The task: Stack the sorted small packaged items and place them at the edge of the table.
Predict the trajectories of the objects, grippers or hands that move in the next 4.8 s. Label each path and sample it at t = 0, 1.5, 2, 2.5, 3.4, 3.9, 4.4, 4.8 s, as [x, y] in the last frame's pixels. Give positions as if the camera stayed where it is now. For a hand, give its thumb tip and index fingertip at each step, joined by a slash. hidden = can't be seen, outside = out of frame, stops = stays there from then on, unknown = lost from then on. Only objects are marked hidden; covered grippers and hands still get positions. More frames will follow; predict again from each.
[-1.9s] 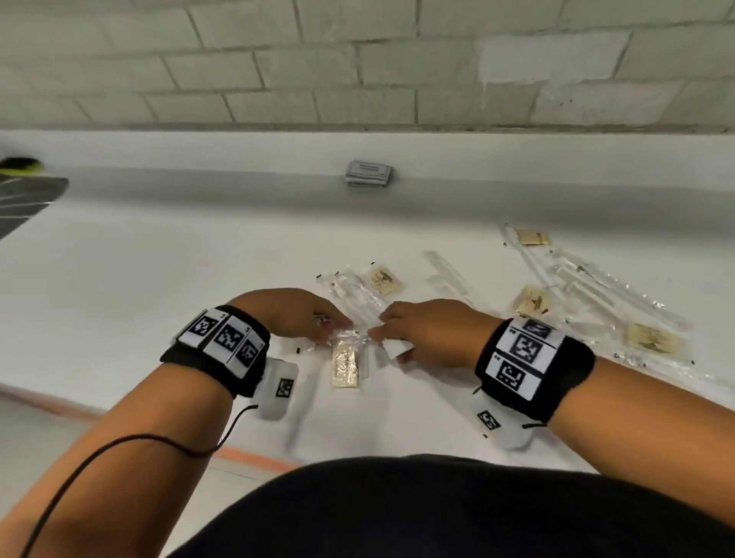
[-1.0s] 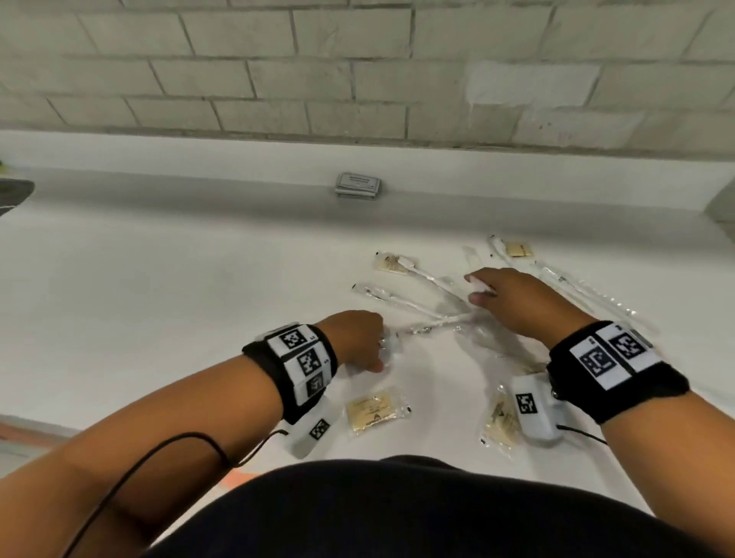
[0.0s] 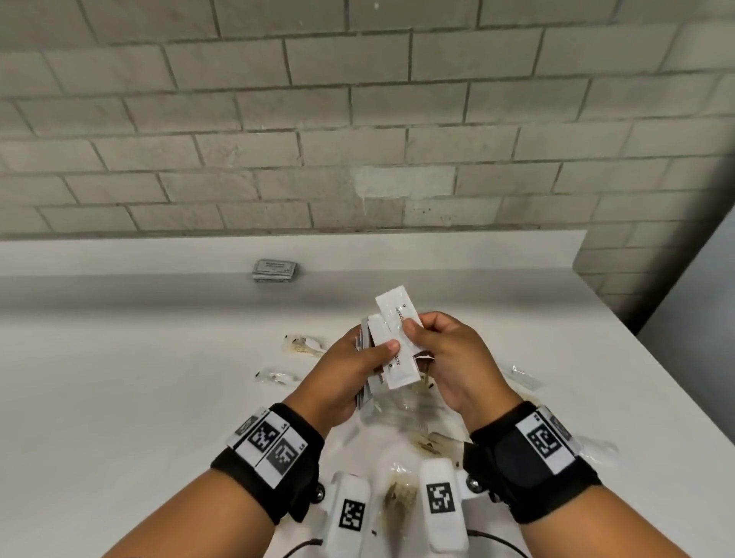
bunch of white sachets: [394, 339] [437, 341] [464, 316] [425, 334] [432, 346] [465, 334] [420, 370] [452, 337]
left hand: [398, 347]/[400, 327] [446, 348]/[443, 328] [422, 324]/[424, 312] [438, 342]/[438, 336] [435, 352]/[426, 336] [392, 358]/[400, 340] [435, 379]/[442, 367] [394, 372]/[396, 349]
right hand: [404, 324]/[401, 326] [443, 335]/[444, 335] [460, 314]/[461, 317] [476, 300]/[463, 297] [446, 328]/[438, 323] [452, 327]/[446, 320] [437, 363]/[427, 356] [447, 353]/[460, 342]

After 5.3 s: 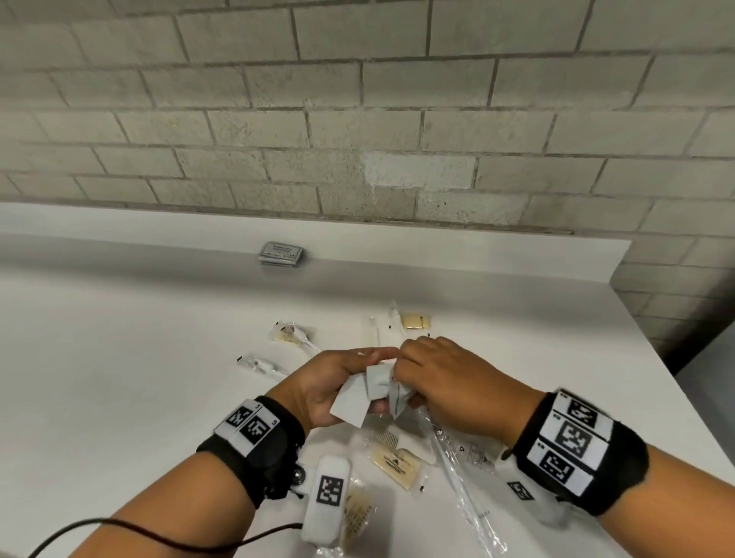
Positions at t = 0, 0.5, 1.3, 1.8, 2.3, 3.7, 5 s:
bunch of white sachets: [379, 388] [454, 367] [379, 364] [366, 334] [298, 349] [280, 306] [321, 296]
left hand: [389, 361]/[411, 358] [371, 376]/[383, 347] [380, 347]/[386, 337] [394, 333]/[401, 319] [347, 345]/[365, 337] [309, 294]/[312, 283] [323, 312]/[321, 294]
right hand: [407, 396]/[400, 388] [438, 351]/[437, 345] [383, 371]/[383, 353] [380, 335]/[362, 333] [288, 403]/[320, 284] [300, 323]/[288, 319] [326, 304]/[333, 309]

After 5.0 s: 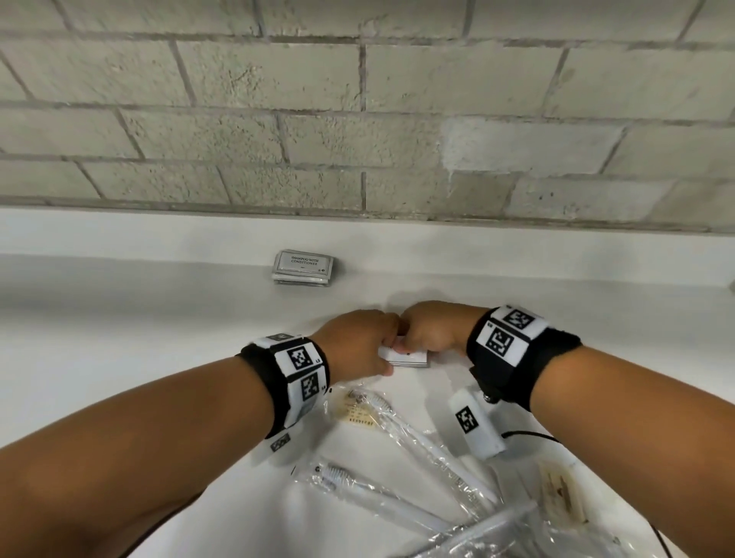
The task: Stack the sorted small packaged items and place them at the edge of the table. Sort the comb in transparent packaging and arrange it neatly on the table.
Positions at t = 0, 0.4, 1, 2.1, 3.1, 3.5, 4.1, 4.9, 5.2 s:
bunch of white sachets: [405, 356] [404, 352] [387, 312] [381, 273] stops
wrapped beige soap: [358, 411] [358, 411] [358, 411] [358, 411] [372, 438] hidden hidden hidden hidden
wrapped beige soap: [524, 368] [524, 368] [524, 368] [524, 368] [524, 368] [530, 375] [540, 387] hidden hidden
wrapped beige soap: [559, 492] [559, 492] [559, 492] [559, 492] [559, 492] [559, 492] [559, 492] [536, 499] hidden
left hand: [396, 367]/[391, 341] [394, 367]/[392, 342] [377, 321]/[377, 306] [365, 269]/[366, 254] [381, 483]/[376, 417] [389, 522]/[410, 457] [363, 470]/[384, 389] outside outside
right hand: [394, 350]/[402, 355] [423, 355]/[410, 336] [401, 322]/[398, 306] [391, 279]/[385, 263] [531, 518]/[507, 501] [535, 393]/[510, 349] [553, 401]/[548, 393] [605, 543]/[583, 551] [598, 549]/[563, 528]

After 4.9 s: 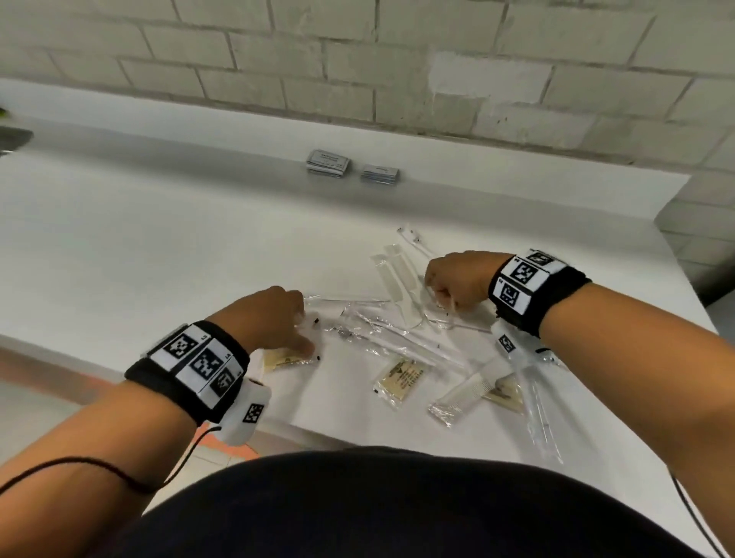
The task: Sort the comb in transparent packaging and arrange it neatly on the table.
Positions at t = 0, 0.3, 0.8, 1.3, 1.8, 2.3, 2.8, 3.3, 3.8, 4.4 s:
wrapped beige soap: [287, 358] [302, 351] hidden hidden hidden hidden hidden hidden hidden hidden
bunch of wrapped beige soaps: hidden hidden [415, 363] [416, 354] [407, 327] [412, 297] [415, 317] [433, 255] [390, 238] [331, 232]
wrapped beige soap: hidden hidden [524, 268] [493, 361] [511, 344] [587, 302] [565, 300] hidden hidden hidden
wrapped beige soap: hidden hidden [579, 329] [579, 329] [579, 329] [591, 311] hidden hidden hidden hidden
wrapped beige soap: hidden hidden hidden hidden hidden hidden hidden hidden [419, 225] [356, 231]
left hand: [312, 346]/[299, 317] [312, 365]/[300, 340] [428, 382]/[399, 348] [419, 376]/[420, 340] [400, 329]/[417, 317] [429, 302]/[423, 277] [425, 276]/[414, 256] [420, 199]/[472, 232] [406, 230]/[423, 223] [346, 222]/[358, 220]
right hand: [465, 301]/[452, 305] [463, 310]/[447, 300] [494, 291]/[505, 269] [497, 384]/[492, 344] [513, 383]/[508, 333] [595, 311]/[594, 298] [562, 320]/[566, 295] [434, 238]/[438, 241] [408, 236]/[418, 200] [368, 228]/[368, 234]

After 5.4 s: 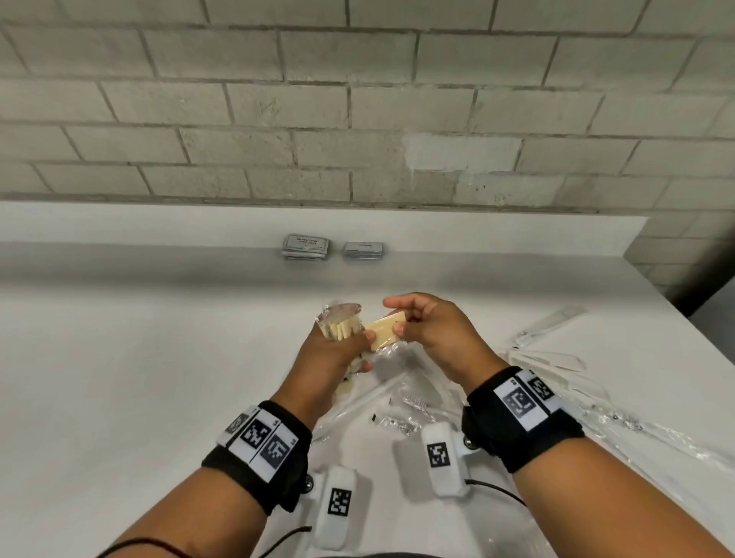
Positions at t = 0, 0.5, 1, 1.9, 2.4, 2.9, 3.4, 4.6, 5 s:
bunch of wrapped beige soaps: [341, 331] [312, 338] [338, 320] [301, 344] [308, 335] [308, 335] [314, 332] [293, 341] [296, 338]
wrapped beige soap: [386, 330] [439, 286] [389, 341] [352, 336] hidden hidden hidden [347, 341] [347, 341]
left hand: [371, 330]/[359, 307] [334, 319]/[325, 309] [367, 324]/[359, 316] [307, 314]/[308, 320] [327, 316]/[326, 305] [330, 315]/[327, 304] [337, 319]/[334, 303] [309, 315]/[311, 316] [317, 319]/[309, 308]
right hand: [395, 330]/[386, 305] [413, 292]/[408, 284] [390, 313]/[381, 325] [355, 334]/[362, 328] [337, 308]/[346, 309] [363, 326]/[341, 314] [341, 338]/[348, 328] [339, 313]/[336, 301] [343, 332]/[341, 319]

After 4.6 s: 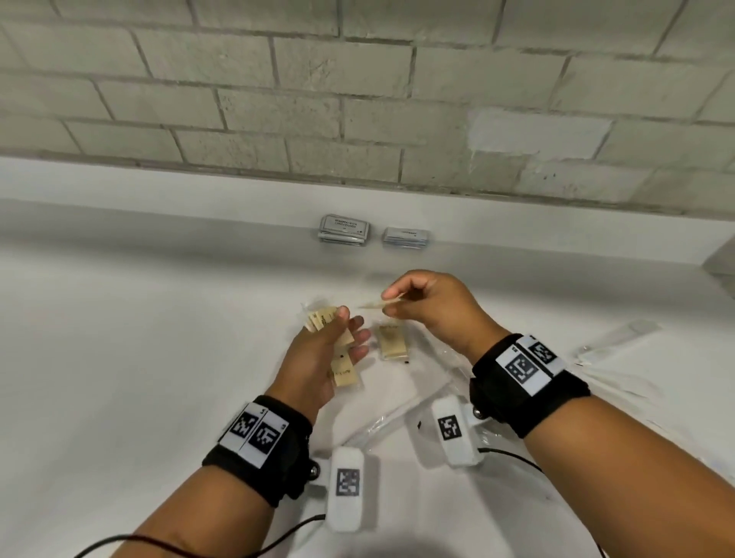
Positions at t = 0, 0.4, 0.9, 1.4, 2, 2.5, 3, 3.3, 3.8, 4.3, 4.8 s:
bunch of wrapped beige soaps: [334, 339] [338, 337] [335, 347] [331, 341] [337, 336] [341, 339] [322, 343] [328, 349] [326, 345] [322, 329] [321, 323]
left hand: [354, 312]/[355, 313] [363, 317]/[355, 304] [344, 336]/[346, 323] [352, 333]/[351, 319] [365, 322]/[360, 313] [369, 321]/[365, 314] [341, 330]/[343, 323] [351, 329]/[349, 323] [352, 321]/[354, 315] [339, 319]/[337, 290] [354, 320]/[347, 320]
right hand: [388, 313]/[387, 300] [392, 336]/[390, 319] [411, 302]/[402, 287] [372, 296]/[374, 287] [382, 321]/[387, 323] [382, 325]/[386, 315] [387, 324]/[381, 308] [363, 302]/[362, 297] [367, 311]/[376, 303] [368, 320]/[377, 320] [379, 332]/[386, 324]

